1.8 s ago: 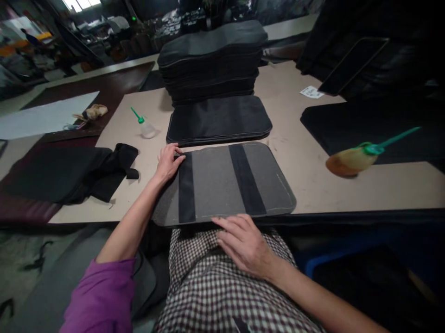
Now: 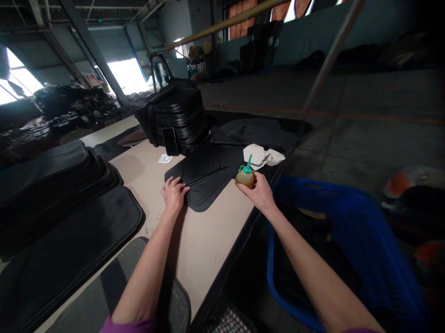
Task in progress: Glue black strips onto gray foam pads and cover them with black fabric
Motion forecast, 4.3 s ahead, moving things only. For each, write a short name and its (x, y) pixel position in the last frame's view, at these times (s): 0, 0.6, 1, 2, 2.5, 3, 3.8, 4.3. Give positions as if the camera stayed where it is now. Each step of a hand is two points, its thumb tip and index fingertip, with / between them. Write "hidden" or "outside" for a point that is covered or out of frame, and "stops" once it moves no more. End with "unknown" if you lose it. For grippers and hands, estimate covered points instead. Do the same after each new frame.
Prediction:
black fabric sheet with printed lettering: (207, 174) (205, 179) (184, 214) (144, 254) (110, 313) outside outside outside
left hand: (188, 186)/(186, 186) (177, 197)/(180, 196) (150, 267)/(156, 251) unknown
right hand: (239, 184)/(250, 172) (222, 212)/(215, 213) (182, 213)/(178, 211) outside/(149, 308) (242, 241)/(224, 248) unknown

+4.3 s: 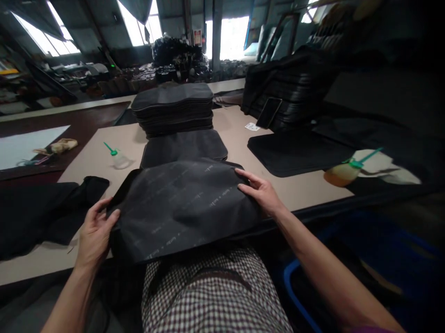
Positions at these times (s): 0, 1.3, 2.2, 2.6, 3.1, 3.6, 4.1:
left hand: (122, 211)/(110, 198) (134, 216)/(126, 201) (142, 217)/(136, 201) (143, 217)/(138, 202) (139, 220)/(137, 204) (138, 223)/(136, 207) (138, 224)/(136, 209)
right hand: (240, 186)/(237, 171) (226, 190)/(225, 180) (231, 197)/(230, 184) (231, 198)/(228, 186) (227, 201)/(229, 187) stops

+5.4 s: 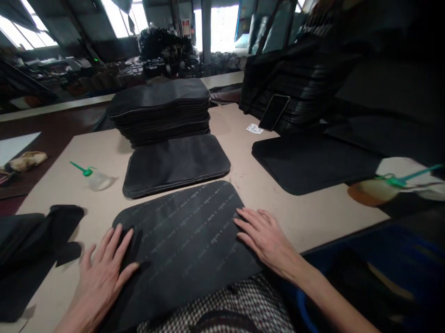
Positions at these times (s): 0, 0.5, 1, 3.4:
left hand: (132, 259)/(131, 232) (151, 223)/(148, 202) (120, 230)/(111, 213) (101, 236)/(110, 240)
right hand: (242, 233)/(235, 222) (208, 206)/(207, 186) (224, 196)/(229, 179) (228, 204)/(229, 199)

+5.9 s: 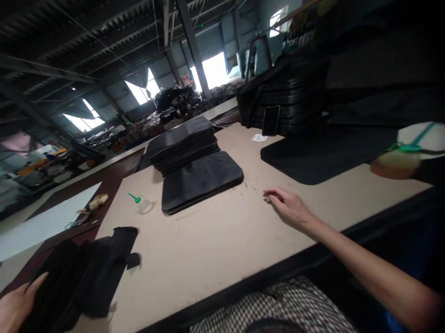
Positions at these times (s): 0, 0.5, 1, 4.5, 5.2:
amber glue bottle with green nozzle: (395, 164) (395, 164) (395, 164) (178, 269) (172, 227)
black rounded rectangular panel: hidden hidden (229, 271) hidden (207, 251)
right hand: (269, 196)/(264, 194) (264, 210)/(255, 204) (273, 220)/(269, 206) (172, 287)/(166, 259) (167, 235)/(167, 220)

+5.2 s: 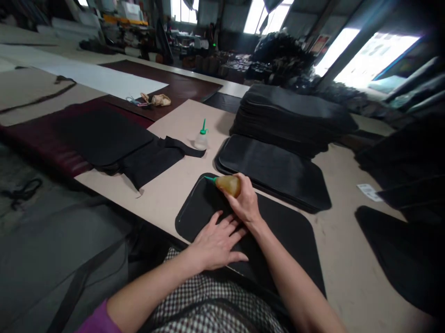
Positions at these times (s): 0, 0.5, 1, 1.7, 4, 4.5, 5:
amber glue bottle with green nozzle: (229, 185) (298, 211) (360, 253) outside hidden hidden hidden
plain gray foam pad: (59, 259) (59, 259) hidden hidden (48, 269) (40, 261) (34, 196)
left hand: (250, 260)/(250, 229) (249, 259)/(252, 231) (244, 255)/(253, 233) (244, 257)/(252, 233) (107, 253)/(106, 237) (62, 233)/(67, 226) outside
right hand: (225, 189)/(233, 176) (301, 215)/(314, 204) (373, 261)/(394, 255) outside unknown

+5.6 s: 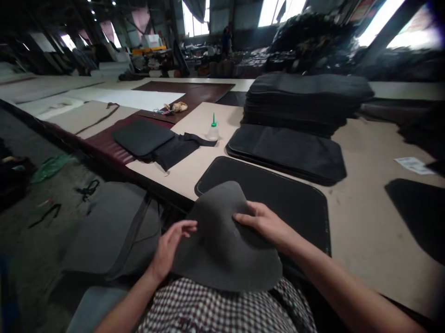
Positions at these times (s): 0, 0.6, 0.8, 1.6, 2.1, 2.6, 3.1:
plain gray foam pad: (222, 239) (220, 245) (221, 237) (256, 201) (259, 202) (260, 195) (259, 194)
left hand: (178, 229)/(190, 221) (167, 230)/(166, 231) (149, 212)/(142, 210) (211, 173)/(203, 157) (212, 177)/(210, 173) (220, 181)/(217, 169) (220, 179)/(217, 168)
right hand: (232, 217)/(228, 214) (260, 226)/(250, 218) (287, 228)/(277, 219) (333, 214)/(345, 209) (335, 223)/(325, 220) (317, 224)/(323, 215) (317, 218)/(323, 209)

